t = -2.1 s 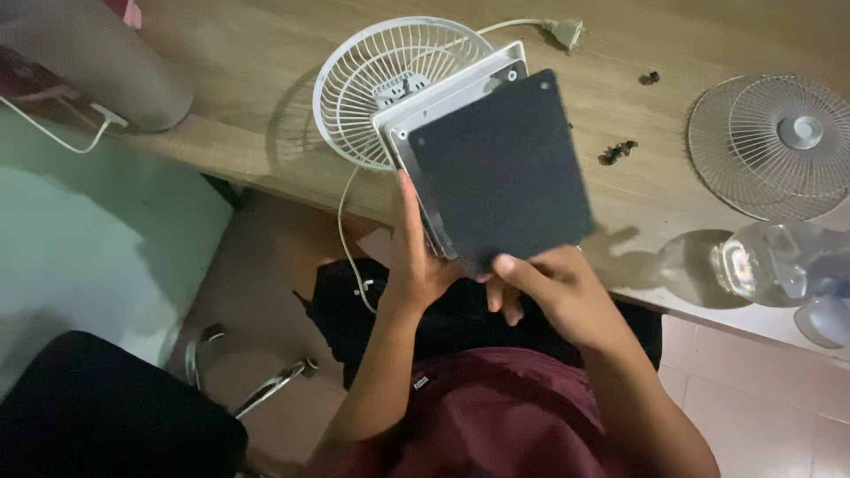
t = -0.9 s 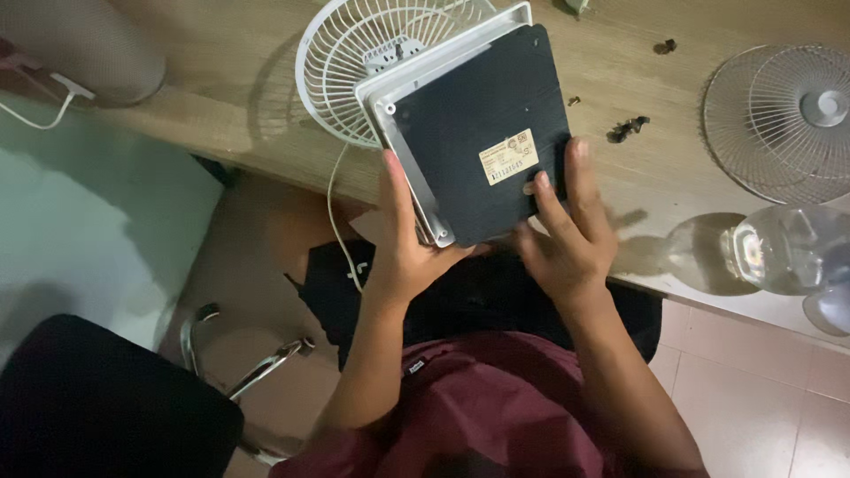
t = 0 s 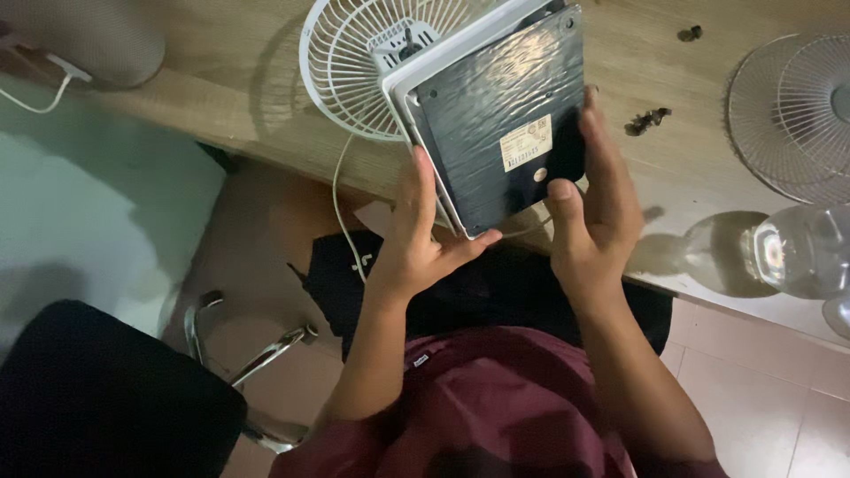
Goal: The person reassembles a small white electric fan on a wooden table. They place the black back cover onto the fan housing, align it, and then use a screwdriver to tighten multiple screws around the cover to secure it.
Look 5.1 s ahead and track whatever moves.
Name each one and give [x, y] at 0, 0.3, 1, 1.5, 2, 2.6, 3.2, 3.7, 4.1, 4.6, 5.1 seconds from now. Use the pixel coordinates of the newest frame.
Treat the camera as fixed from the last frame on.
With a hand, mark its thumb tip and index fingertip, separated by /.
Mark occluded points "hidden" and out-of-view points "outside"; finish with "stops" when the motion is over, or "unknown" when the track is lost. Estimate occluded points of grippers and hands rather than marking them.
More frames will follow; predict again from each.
small white electric fan: [428, 77] [425, 74] [423, 73] [444, 96] [475, 130] [481, 130] [457, 124] [447, 113] [437, 106] [436, 81] [435, 96]
black cover plate with label: [502, 122] [502, 119] [483, 120] [484, 131] [494, 150] [497, 143] [489, 138] [482, 127] [462, 141] [473, 130] [474, 142]
screw with black rubber foot: [635, 129] [635, 129] [635, 129] [635, 129] [635, 129] [635, 129] [635, 129] [635, 129] [635, 129] [635, 129] [635, 147]
left hand: [497, 243]/[420, 151] [494, 239]/[420, 154] [485, 237]/[407, 156] [481, 231]/[392, 150] [485, 232]/[397, 139] [486, 227]/[395, 137] [453, 244]/[394, 138] [443, 229]/[388, 143] [457, 229]/[408, 172] [469, 218]/[418, 170] [465, 220]/[408, 169]
right hand: [555, 181]/[582, 122] [552, 126]/[583, 67] [525, 131]/[576, 57] [565, 201]/[562, 112] [572, 223]/[577, 136] [586, 210]/[574, 136] [572, 191]/[531, 142] [561, 187]/[533, 134] [545, 214]/[533, 146] [651, 165]/[654, 140] [630, 165]/[642, 153]

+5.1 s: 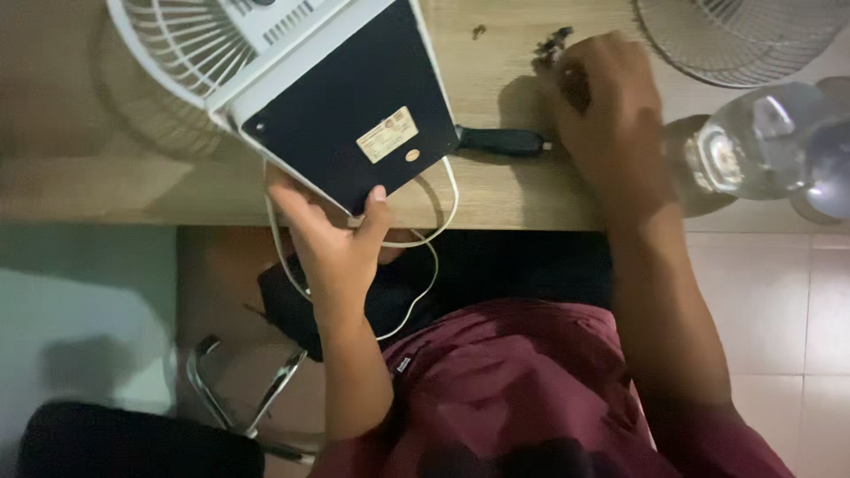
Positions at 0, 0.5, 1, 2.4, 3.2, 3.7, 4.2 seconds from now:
small white electric fan: [290, 64] [286, 72] [282, 89] [308, 118] [315, 129] [327, 130] [320, 133]
black cover plate with label: [359, 106] [351, 116] [324, 110] [324, 129] [329, 137] [338, 136] [330, 139]
screw with black rubber foot: [547, 61] [555, 81] hidden hidden [463, 139] [450, 143] [451, 149]
left hand: [378, 199]/[292, 160] [385, 189]/[284, 158] [365, 190]/[282, 155] [423, 188]/[407, 156] [423, 191]/[404, 153] [426, 193]/[410, 162] [418, 195]/[416, 155]
right hand: [548, 85]/[558, 66] [549, 88]/[557, 78] [511, 121]/[489, 116] [467, 154]/[436, 127] [467, 147]/[461, 130] [451, 155]/[450, 135] [455, 149]/[455, 141]

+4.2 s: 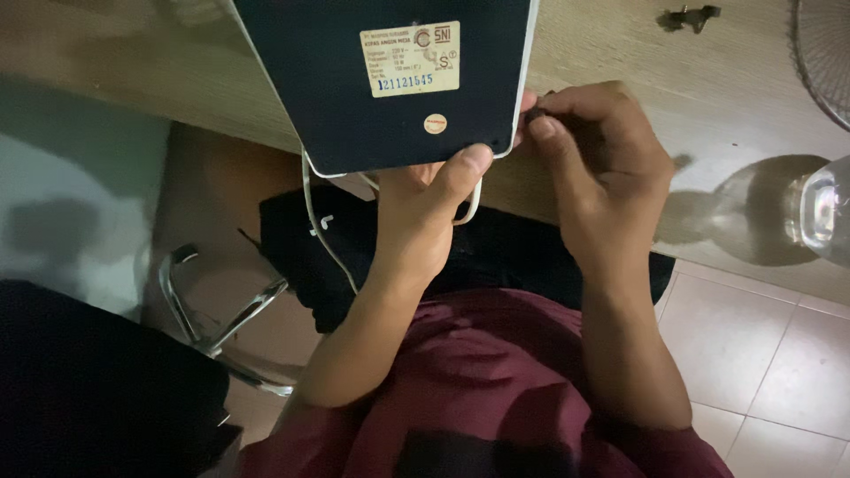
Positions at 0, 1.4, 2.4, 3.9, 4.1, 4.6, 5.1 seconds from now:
small white electric fan: [385, 46] [397, 52] [406, 46] [394, 12] [398, 7] [415, 13] [416, 2]
black cover plate with label: [396, 58] [410, 57] [420, 52] [421, 27] [423, 23] [440, 32] [442, 19]
screw with black rubber foot: [537, 116] [508, 140] [507, 131] [518, 115] [521, 108] [528, 119] [533, 105]
left hand: [483, 161]/[491, 111] [490, 155]/[495, 147] [490, 160]/[487, 131] [506, 134]/[510, 127] [504, 137]/[509, 136] [501, 155]/[510, 139] [494, 148]/[497, 124]
right hand: [542, 116]/[546, 107] [515, 138]/[534, 131] [513, 136]/[534, 147] [551, 155]/[545, 133] [547, 152]/[554, 137] [526, 129]/[557, 147] [532, 113]/[566, 143]

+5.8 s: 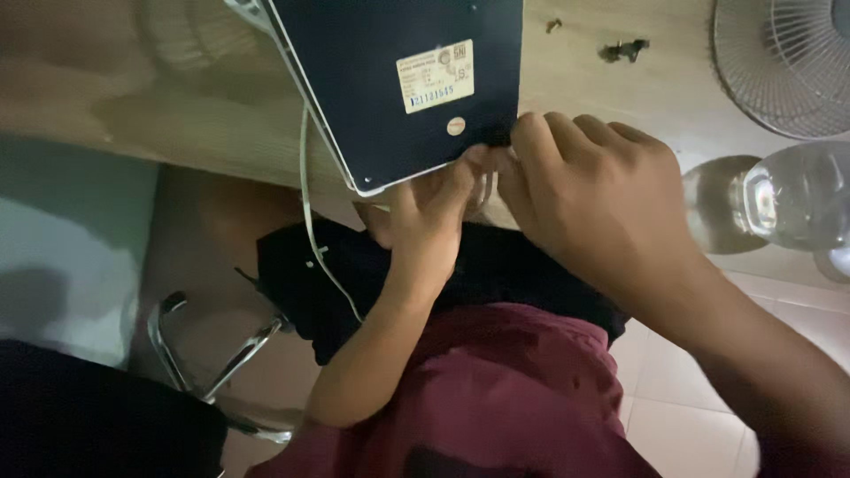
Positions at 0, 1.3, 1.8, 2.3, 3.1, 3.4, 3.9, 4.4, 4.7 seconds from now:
small white electric fan: [379, 53] [369, 36] [384, 17] [364, 23] [364, 32] [366, 40] stops
black cover plate with label: [406, 72] [404, 83] [439, 86] [420, 121] [444, 74] [447, 72] [438, 80] [459, 67] [464, 70]
screw with black rubber foot: [499, 137] [497, 157] [508, 140] [434, 165] hidden hidden hidden hidden hidden
screw with black rubber foot: [611, 53] hidden [582, 26] [427, 112] [352, 103] [369, 112] [366, 105] [372, 101] [374, 109]
left hand: [466, 165]/[468, 149] [407, 177]/[410, 141] [401, 172]/[369, 141] [377, 132]/[331, 94] [387, 129]/[352, 86] [398, 132]/[364, 99] [399, 132]/[366, 92] [412, 131]/[384, 97] [420, 130]/[384, 97]
right hand: [506, 152]/[542, 158] [632, 60]/[630, 48] [585, 41]/[594, 27] [431, 119]/[465, 84] [378, 108]/[361, 85] [383, 109]/[383, 93] [393, 107]/[401, 96] [390, 109]/[389, 98] [399, 112]/[399, 97]

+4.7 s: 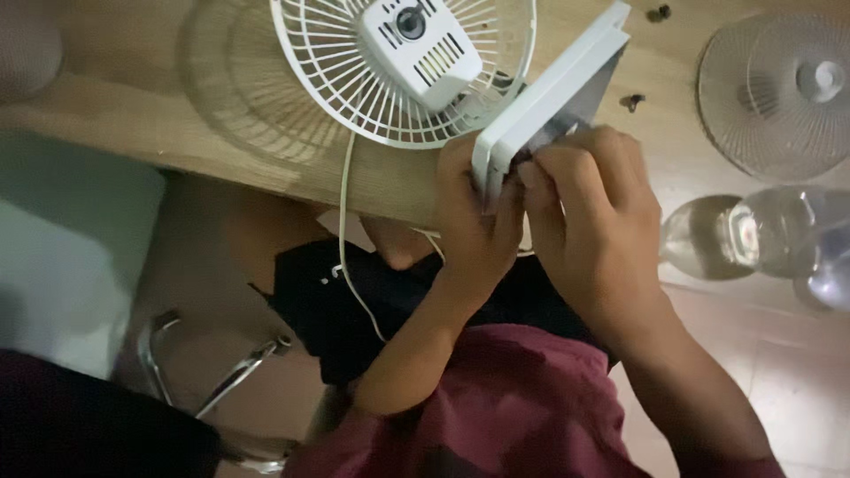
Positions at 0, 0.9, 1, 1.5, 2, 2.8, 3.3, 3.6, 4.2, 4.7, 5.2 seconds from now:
small white electric fan: [471, 96] [456, 105] [458, 92] [468, 90] [444, 104] [448, 100] [452, 107] [445, 98] stops
black cover plate with label: [568, 126] [553, 129] [560, 118] [548, 134] [527, 131] [525, 136] [526, 140] [522, 134] [531, 136] [524, 136] [524, 135]
black-handled screwdriver: [622, 160] [622, 160] [622, 160] [622, 160] [669, 209] [639, 212] [648, 212] [655, 201] [661, 202] [674, 202] [663, 195]
screw with black rubber foot: hidden hidden hidden [593, 153] [572, 139] [577, 147] [579, 151] [573, 148] [582, 148] [575, 148] [574, 149]
screw with black rubber foot: [518, 165] [508, 168] [508, 158] [487, 167] [470, 168] [460, 174] [462, 177] [460, 171] [473, 169] [464, 169] [463, 170]
left hand: [516, 174]/[486, 143] [517, 180]/[497, 160] [519, 179]/[491, 154] [508, 177]/[465, 153] [499, 178]/[442, 152] [495, 190]/[431, 148] [496, 192]/[438, 154] [492, 189]/[438, 146] [503, 187]/[450, 143] [495, 186]/[442, 141] [495, 184]/[441, 144]
right hand: [528, 165]/[542, 155] [508, 180]/[531, 178] [510, 171]/[533, 180] [630, 161]/[653, 133] [682, 232]/[694, 223] [645, 227]/[661, 229] [654, 233]/[676, 221] [669, 229]/[702, 217] [715, 246]/[718, 212] [730, 238]/[739, 200] [728, 214]/[738, 190]

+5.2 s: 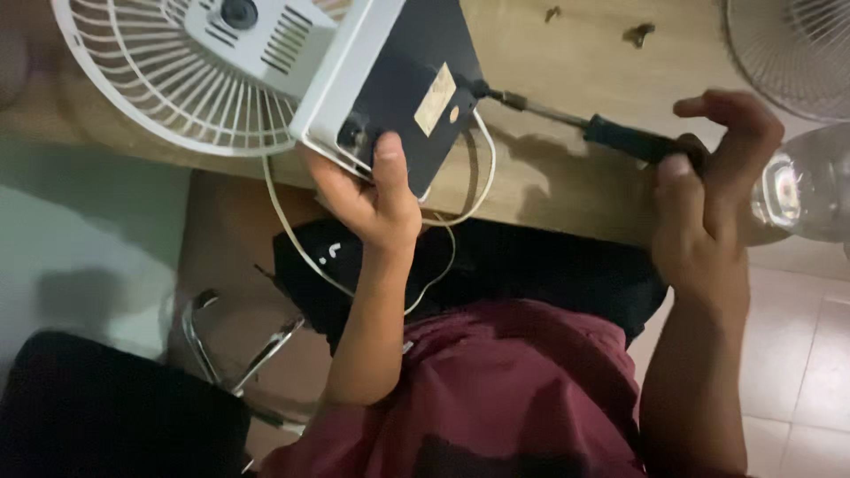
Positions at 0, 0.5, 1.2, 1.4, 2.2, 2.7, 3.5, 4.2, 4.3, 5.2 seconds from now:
small white electric fan: [308, 61] [301, 53] [304, 44] [308, 49] [305, 43] [328, 31] [301, 39] [317, 47] [305, 28] [311, 12]
black cover plate with label: [416, 82] [415, 74] [414, 78] [414, 83] [415, 81] [450, 63] [415, 80] [415, 91] [408, 78] [411, 74]
black-handled screwdriver: [592, 127] [600, 115] [602, 134] [601, 139] [599, 149] [568, 122] [580, 146] [578, 175] [573, 156] [587, 161]
screw with black rubber foot: [479, 89] [478, 77] [485, 87] [484, 93] [488, 93] [470, 82] [483, 98] [485, 114] [481, 103] [483, 94]
screw with black rubber foot: [353, 134] [352, 127] [342, 128] [343, 134] [341, 118] [347, 114] [355, 108] [347, 113] [336, 99] [341, 95]
left hand: [386, 144]/[328, 109] [385, 141]/[319, 102] [382, 147]/[320, 103] [382, 146]/[325, 103] [383, 138]/[323, 90] [422, 110]/[389, 77] [372, 107]/[343, 63] [362, 110]/[356, 86] stops
right hand: [688, 138]/[697, 105] [708, 136]/[698, 115] [668, 162]/[679, 144] [647, 177]/[668, 143] [609, 170]/[616, 145] [584, 134]/[570, 134] [590, 138]/[587, 152] [574, 183]/[580, 178] [579, 169]/[570, 175] [585, 194]/[603, 164]

